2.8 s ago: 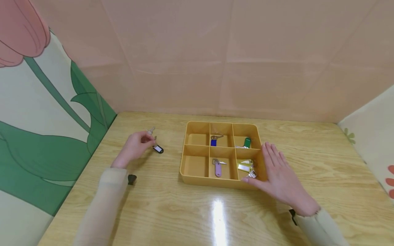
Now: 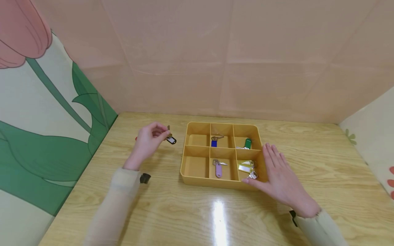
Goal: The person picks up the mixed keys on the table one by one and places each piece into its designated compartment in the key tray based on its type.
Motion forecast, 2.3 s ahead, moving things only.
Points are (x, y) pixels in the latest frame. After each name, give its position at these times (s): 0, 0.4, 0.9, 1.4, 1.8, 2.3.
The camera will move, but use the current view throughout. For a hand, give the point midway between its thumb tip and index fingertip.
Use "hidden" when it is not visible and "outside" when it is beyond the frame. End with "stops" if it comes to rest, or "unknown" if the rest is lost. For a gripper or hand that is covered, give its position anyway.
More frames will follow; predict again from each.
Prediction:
key with black tag: (170, 137) (172, 136) (174, 133) (177, 131) (180, 127) (183, 126)
left hand: (176, 132) (178, 131) (180, 128) (183, 126) (186, 121) (190, 120)

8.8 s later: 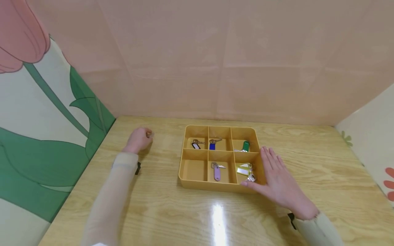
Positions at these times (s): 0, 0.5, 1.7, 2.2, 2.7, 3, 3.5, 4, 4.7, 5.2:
key with red tag: hidden hidden (152, 148) (154, 146) (154, 146) (152, 146) (151, 145) (153, 144) (156, 141) (158, 139)
left hand: (158, 134) (160, 138) (165, 141) (166, 141) (166, 139) (166, 137) (166, 135) (165, 133) (166, 130) (168, 127)

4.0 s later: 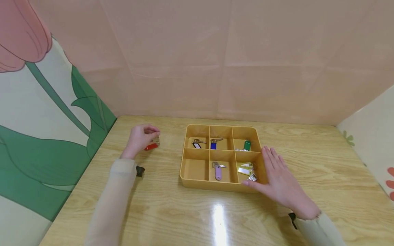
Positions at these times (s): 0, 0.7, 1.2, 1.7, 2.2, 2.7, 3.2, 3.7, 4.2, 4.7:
key with red tag: (155, 143) (157, 141) (160, 138) (166, 138) (169, 137) (172, 135) (174, 134) (181, 136) (188, 143) (191, 150)
left hand: (166, 133) (167, 129) (169, 127) (172, 124) (175, 122) (177, 120) (180, 119) (187, 122) (192, 126) (198, 134)

